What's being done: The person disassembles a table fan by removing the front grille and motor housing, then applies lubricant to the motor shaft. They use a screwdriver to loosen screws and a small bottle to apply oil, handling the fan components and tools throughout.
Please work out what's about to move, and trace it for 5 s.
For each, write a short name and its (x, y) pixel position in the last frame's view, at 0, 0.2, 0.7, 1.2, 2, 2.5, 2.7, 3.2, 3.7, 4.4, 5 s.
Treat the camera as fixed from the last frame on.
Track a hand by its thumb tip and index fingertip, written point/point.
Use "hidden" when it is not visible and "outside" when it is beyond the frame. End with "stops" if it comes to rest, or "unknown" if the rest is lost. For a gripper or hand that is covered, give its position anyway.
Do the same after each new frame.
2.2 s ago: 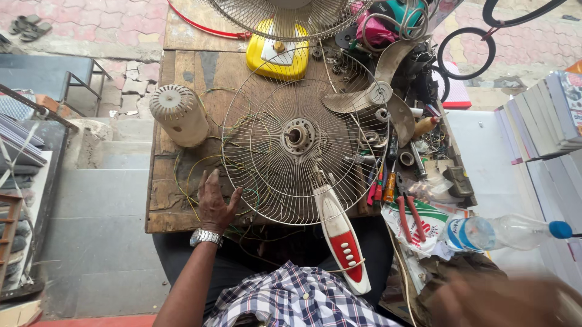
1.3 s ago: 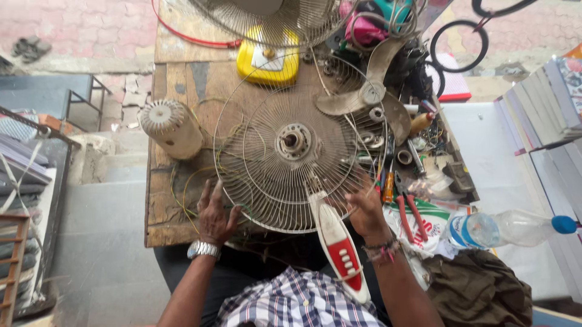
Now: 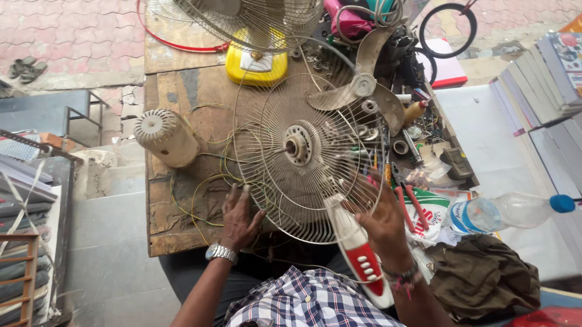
table fan body with wire grille and red-white stand: (303, 147) (304, 163) (289, 173) (275, 178) (277, 176) (280, 173) (280, 170) (281, 171) (278, 172) (282, 172) (327, 68)
left hand: (264, 211)/(247, 185) (289, 202)/(276, 175) (246, 206)/(240, 189) (252, 196)/(246, 191) (250, 191)/(256, 196) (253, 184)/(255, 202) (252, 181)/(255, 198) (248, 183)/(254, 199) (242, 177)/(251, 199) (239, 123)/(245, 106) unknown
right hand: (357, 216)/(370, 172) (356, 244)/(375, 196) (312, 286)/(332, 234) (305, 301)/(320, 246) (308, 300)/(324, 244) (310, 290)/(330, 240) (309, 291)/(329, 242) (304, 294)/(327, 243) (302, 296)/(325, 245) (313, 281)/(332, 241) (274, 238)/(316, 208)

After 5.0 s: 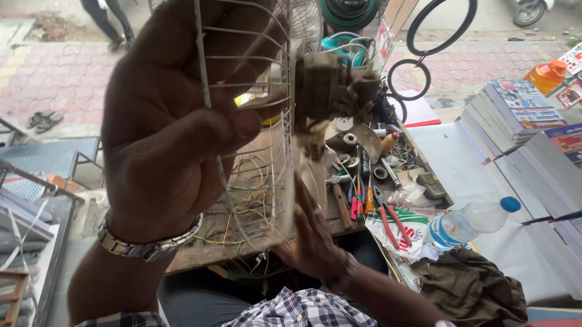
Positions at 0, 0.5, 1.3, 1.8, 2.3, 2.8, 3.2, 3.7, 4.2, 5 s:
table fan body with wire grille and red-white stand: (298, 95) (309, 102) (306, 121) (289, 121) (296, 109) (301, 103) stops
small oil bottle with red nozzle: (389, 142) (389, 142) (389, 142) (389, 142) (389, 142) (389, 142) (389, 140) (425, 112) (411, 82) (361, 86)
left hand: (230, 130)/(219, 11) (235, 142)/(250, 72) (181, 103)/(154, 31) (167, 114)/(142, 48) (227, 184)/(203, 122) (269, 201)/(247, 147) (281, 191)/(264, 137) (280, 185)/(268, 130) (288, 173)/(277, 113) (283, 170)/(273, 112)
right hand: (262, 238)/(294, 199) (271, 182)/(279, 173) (293, 191)/(299, 176) (295, 196)/(294, 182) (342, 180)/(347, 168) (379, 143)/(396, 139) (376, 140)/(399, 131) (427, 101)/(438, 98) (396, 110)/(439, 53) (350, 118)/(367, 66)

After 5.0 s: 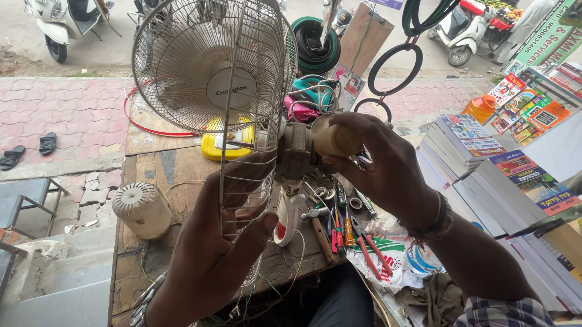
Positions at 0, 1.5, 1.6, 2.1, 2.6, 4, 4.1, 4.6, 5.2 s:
small oil bottle with red nozzle: (335, 137) (348, 145) (344, 143) (339, 142) (338, 148) (356, 149) (351, 150) (337, 146) (359, 148)
right hand: (325, 163)/(339, 119) (333, 166)/(353, 123) (330, 162)/(347, 119) (326, 164)/(342, 122) (326, 166)/(342, 127) (348, 170)/(368, 129) (343, 170)/(362, 130) (330, 166)/(343, 127) (345, 169)/(368, 127)

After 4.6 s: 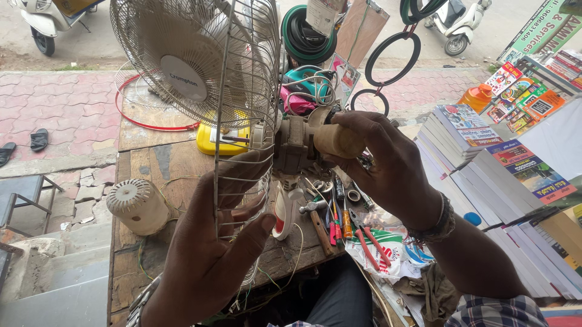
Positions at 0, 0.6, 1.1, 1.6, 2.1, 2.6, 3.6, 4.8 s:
table fan body with wire grille and red-white stand: (277, 145) (276, 144) (278, 145) (278, 146) (279, 147) (276, 148) (300, 148) (331, 137)
small oil bottle with red nozzle: (337, 141) (359, 144) (364, 150) (372, 151) (375, 135) (310, 123) (325, 122) (345, 115)
left hand: (268, 222)/(252, 161) (267, 219)/(252, 160) (271, 223)/(253, 163) (268, 222)/(252, 161) (268, 220)/(254, 158) (266, 219)/(252, 158) (292, 206)/(283, 146) (322, 165)/(318, 111)
right hand: (328, 160)/(342, 120) (344, 163)/(368, 119) (350, 168)/(373, 125) (358, 169)/(381, 127) (356, 152)/(394, 107) (296, 145)/(318, 93) (309, 141)/(329, 95) (327, 133)/(354, 90)

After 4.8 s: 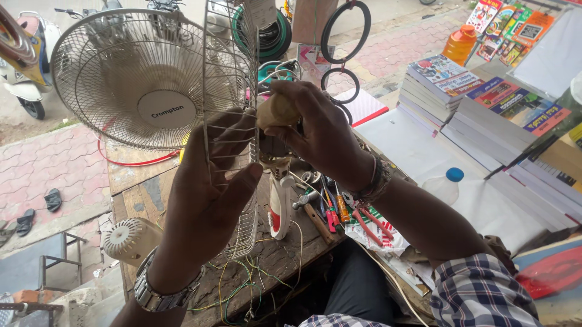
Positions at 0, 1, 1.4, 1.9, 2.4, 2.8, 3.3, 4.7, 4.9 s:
table fan body with wire grille and red-white stand: (259, 138) (259, 136) (258, 136) (258, 138) (259, 138) (257, 138) (248, 146) (288, 181) (289, 180)
small oil bottle with red nozzle: (278, 111) (327, 113) (323, 118) (317, 126) (317, 121) (317, 124) (322, 126) (356, 176) (343, 176)
left hand: (256, 168)/(239, 116) (251, 181)/(232, 131) (250, 183)/(233, 131) (251, 185)/(233, 133) (249, 185)/(232, 134) (249, 186)/(230, 132) (233, 221)/(202, 197) (302, 192)/(284, 177) (304, 197)/(284, 186)
right hand: (269, 133)/(275, 85) (315, 133)/(335, 83) (309, 139)/(324, 94) (306, 145)/(319, 101) (306, 141)/(317, 98) (305, 144)/(316, 100) (313, 141)/(332, 97) (357, 179)/(370, 163) (341, 181)/(355, 161)

